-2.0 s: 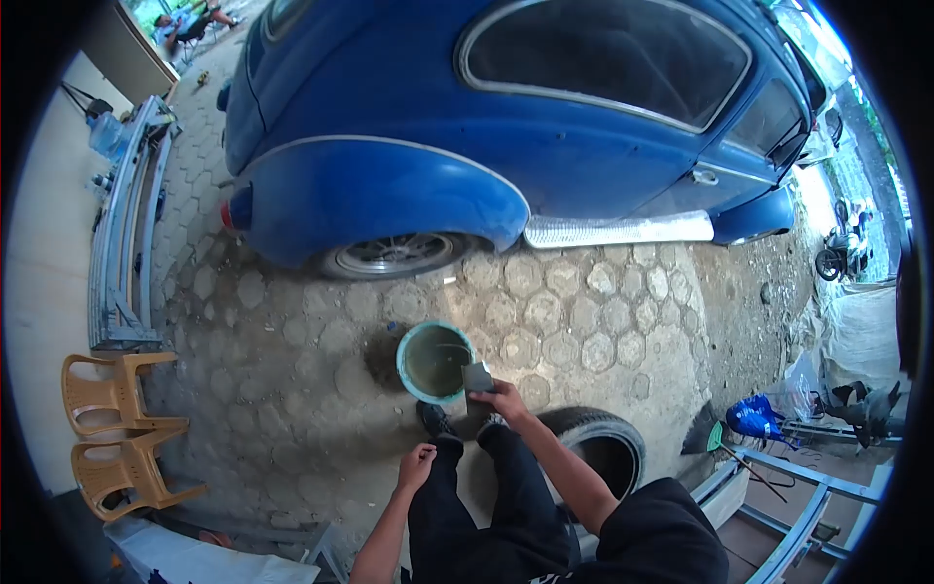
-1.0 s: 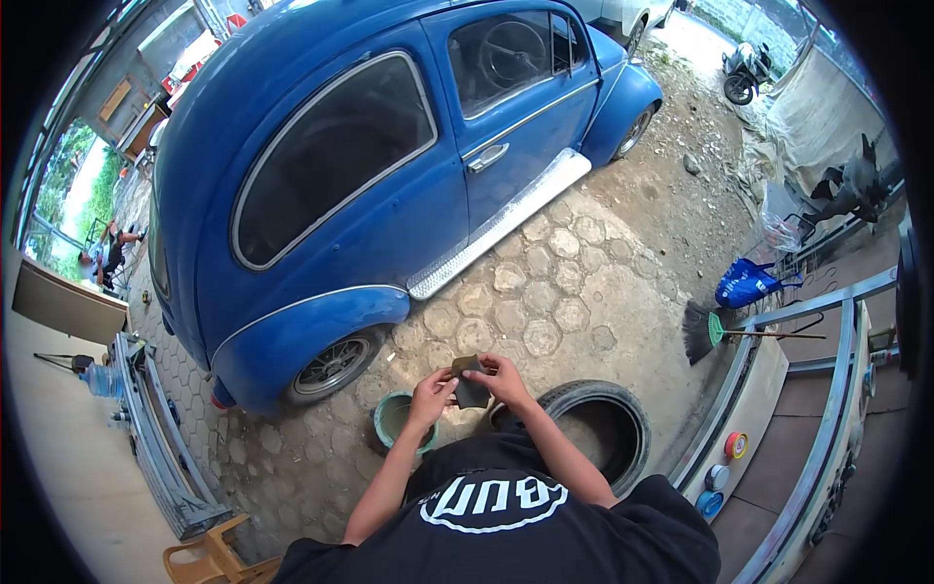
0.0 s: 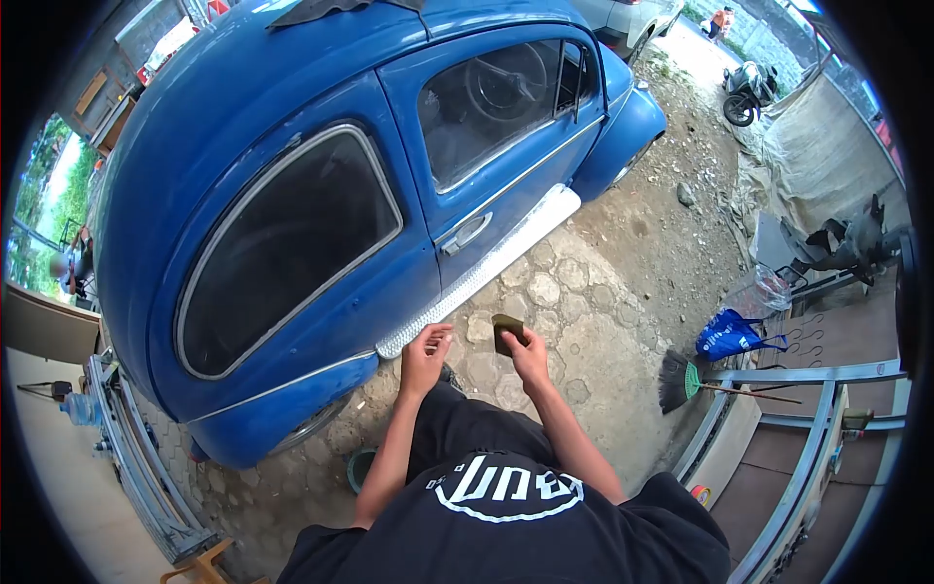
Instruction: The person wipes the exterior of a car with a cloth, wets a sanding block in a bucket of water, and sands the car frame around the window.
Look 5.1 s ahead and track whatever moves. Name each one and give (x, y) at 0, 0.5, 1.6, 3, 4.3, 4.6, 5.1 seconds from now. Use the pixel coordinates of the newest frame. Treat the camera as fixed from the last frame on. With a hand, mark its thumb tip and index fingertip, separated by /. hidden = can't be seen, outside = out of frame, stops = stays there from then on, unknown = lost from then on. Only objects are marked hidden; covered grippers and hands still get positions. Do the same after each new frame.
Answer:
gray and yellow sandpaper block: (508, 334) (492, 147) (399, 95) (442, 67) (515, 32) (530, 29) (544, 25)
left hand: (448, 337)/(449, 328) (411, 152)/(413, 138) (360, 114)/(347, 98) (408, 98)/(402, 85) (415, 102)/(415, 99) stops
right hand: (503, 332)/(500, 326) (499, 154)/(494, 131) (411, 104)/(391, 83) (441, 87)/(435, 50) (511, 34)/(522, 27) (524, 32)/(533, 29) (536, 29)/(545, 26)

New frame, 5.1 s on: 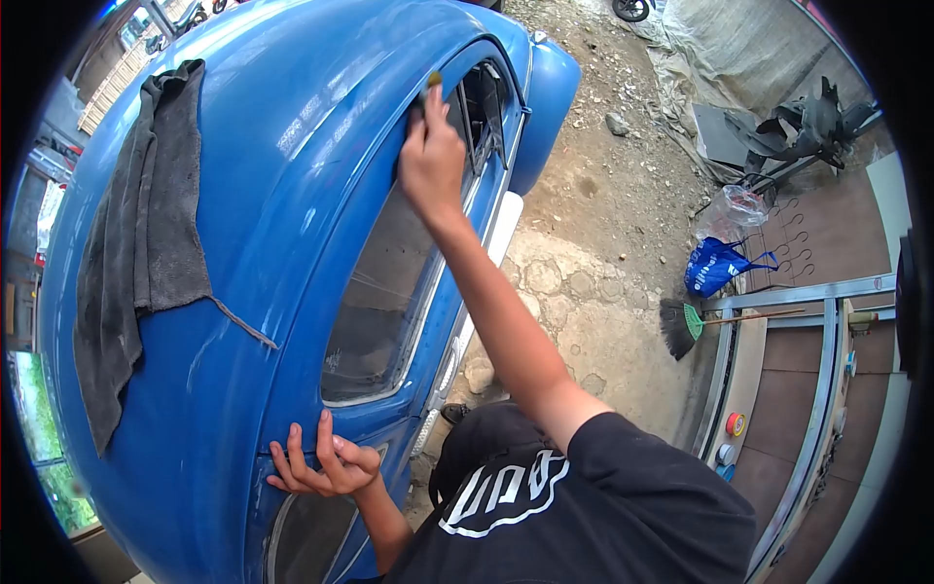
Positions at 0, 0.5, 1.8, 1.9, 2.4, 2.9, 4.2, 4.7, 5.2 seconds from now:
gray and yellow sandpaper block: (430, 91) (460, 59) (439, 105) (434, 117) (429, 116) (354, 248) (332, 437) (344, 437) (338, 446)
left hand: (331, 441)/(320, 415) (331, 440)/(319, 415) (421, 212)/(398, 172) (417, 225)/(388, 189) (369, 346)/(319, 340) (356, 424)/(316, 415) (529, 486)/(527, 485) (489, 506)/(487, 504) (458, 519)/(455, 516)
right hand: (421, 111)/(431, 88) (439, 83)/(449, 72) (448, 115)/(441, 75) (443, 141)/(425, 95) (423, 168)/(402, 119) (361, 294)/(326, 249) (350, 437)/(308, 433) (356, 428)/(319, 426) (352, 445)/(318, 431)

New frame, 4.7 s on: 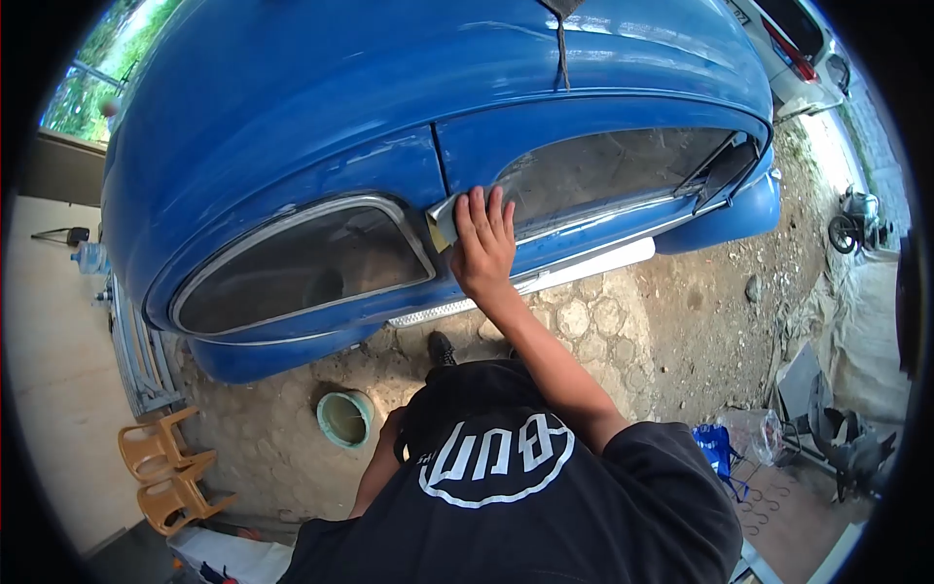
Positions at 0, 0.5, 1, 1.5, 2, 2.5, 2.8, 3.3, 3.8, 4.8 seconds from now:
gray and yellow sandpaper block: (458, 218) (450, 216) (453, 147) (474, 177) (594, 118) (528, 143) (601, 125) (631, 119) (594, 128) (659, 127)
left hand: (415, 415)/(414, 413) (379, 400)/(378, 397) (387, 367)/(387, 366) (391, 373)/(391, 373) (393, 363)/(396, 364) (403, 365)/(407, 364) (403, 370)/(402, 371) (428, 353)/(430, 352) (444, 355)/(445, 355) (495, 334)/(492, 337)
right hand: (470, 225)/(460, 186) (454, 231)/(464, 184) (444, 188)/(452, 129) (481, 188)/(468, 144) (562, 149)/(562, 102) (539, 170)/(548, 117) (601, 135)/(637, 110) (617, 138)/(631, 106) (579, 151)/(577, 121) (664, 140)/(663, 107)

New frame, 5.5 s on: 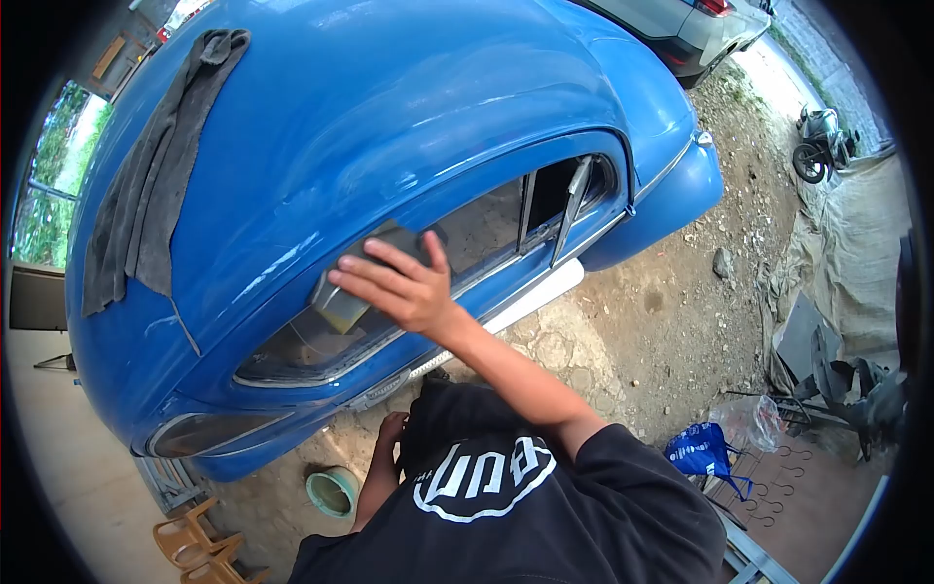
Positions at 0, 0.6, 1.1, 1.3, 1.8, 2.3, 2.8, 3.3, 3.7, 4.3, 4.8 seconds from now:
gray and yellow sandpaper block: (371, 274) (449, 212) (411, 233) (362, 268) (356, 278) (337, 298) (302, 312) (324, 301) (321, 311) (359, 272) (264, 334)
left hand: (407, 412)/(409, 412) (396, 420)/(397, 420) (385, 411)/(387, 412) (386, 422)/(389, 422) (383, 419)/(385, 420) (377, 416)/(379, 417) (386, 415)/(388, 416) (397, 427)/(398, 428) (408, 435)/(409, 438) (405, 456)/(409, 458) (371, 477)/(374, 473)
right hand: (375, 271)/(348, 260) (444, 222)/(419, 200) (408, 244)/(378, 226) (372, 277)/(346, 250) (380, 275)/(347, 253) (349, 297)/(317, 286) (305, 315)/(279, 303) (335, 298)/(309, 284) (335, 310)/(304, 301) (377, 275)/(336, 260) (273, 337)/(242, 329)

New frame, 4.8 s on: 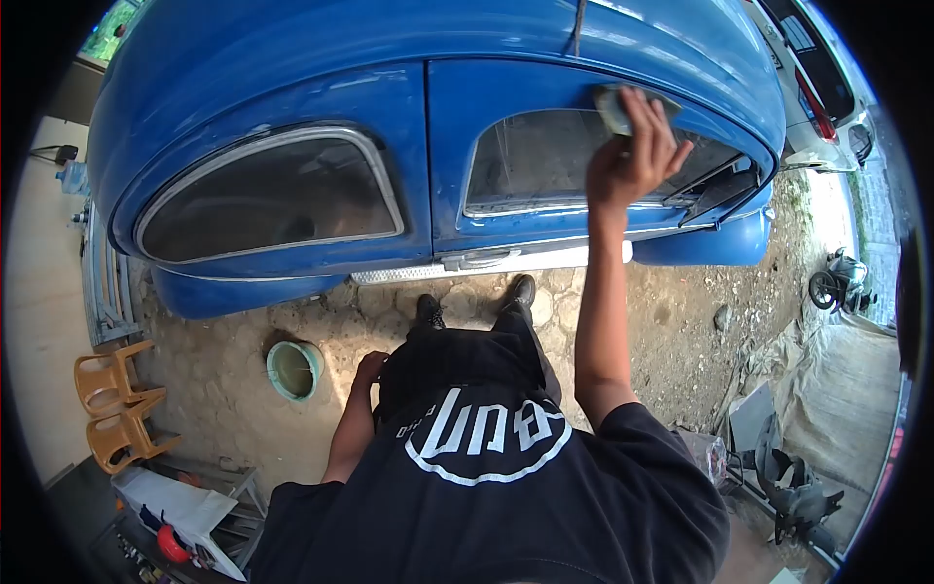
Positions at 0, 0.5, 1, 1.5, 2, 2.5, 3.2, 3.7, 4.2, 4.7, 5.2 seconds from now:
gray and yellow sandpaper block: (630, 108) (578, 94) (619, 101) (567, 102) (513, 99) (497, 115) (456, 112) (495, 107) (667, 122) (738, 152) (729, 151)
left hand: (388, 359)/(389, 356) (365, 342)/(367, 344) (373, 331)/(375, 331) (384, 319)/(385, 320) (384, 334)/(386, 335) (377, 340)/(378, 342) (377, 328)/(378, 329) (381, 336)/(382, 337) (397, 321)/(396, 323) (422, 304)/(418, 307) (462, 293)/(457, 296)
right hand: (620, 117)/(609, 85) (577, 107)/(560, 68) (603, 110)/(598, 77) (574, 116)/(563, 80) (516, 113)/(499, 76) (514, 115)/(495, 89) (482, 121)/(462, 82) (510, 116)/(490, 83) (659, 136)/(660, 97) (724, 158)/(737, 131) (720, 167)/(738, 137)

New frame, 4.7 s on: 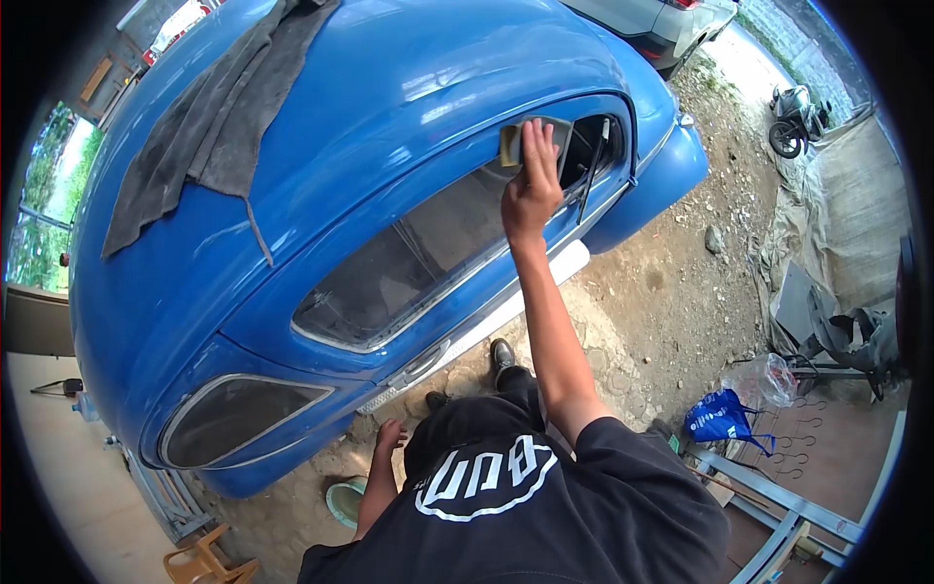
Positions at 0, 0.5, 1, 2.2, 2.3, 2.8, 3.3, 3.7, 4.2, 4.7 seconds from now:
gray and yellow sandpaper block: (528, 145) (530, 144) (587, 118) (518, 148) (550, 134) (573, 121) (590, 108) (590, 114) (604, 117) (632, 116)
left hand: (403, 419)/(404, 422) (427, 397)/(427, 399) (431, 402)/(433, 404) (431, 385)/(430, 387) (432, 385)/(432, 388) (431, 392)/(433, 394) (434, 390)/(436, 392) (442, 385)/(442, 388) (493, 352)/(491, 357) (515, 356)/(517, 362)
right hand: (522, 162)/(506, 128) (537, 165)/(525, 125) (572, 142)/(568, 105) (531, 173)/(526, 120) (550, 165)/(549, 116) (571, 144)/(584, 106) (571, 139)/(595, 104) (582, 146)/(590, 103) (612, 135)/(605, 104) (625, 136)/(621, 103)

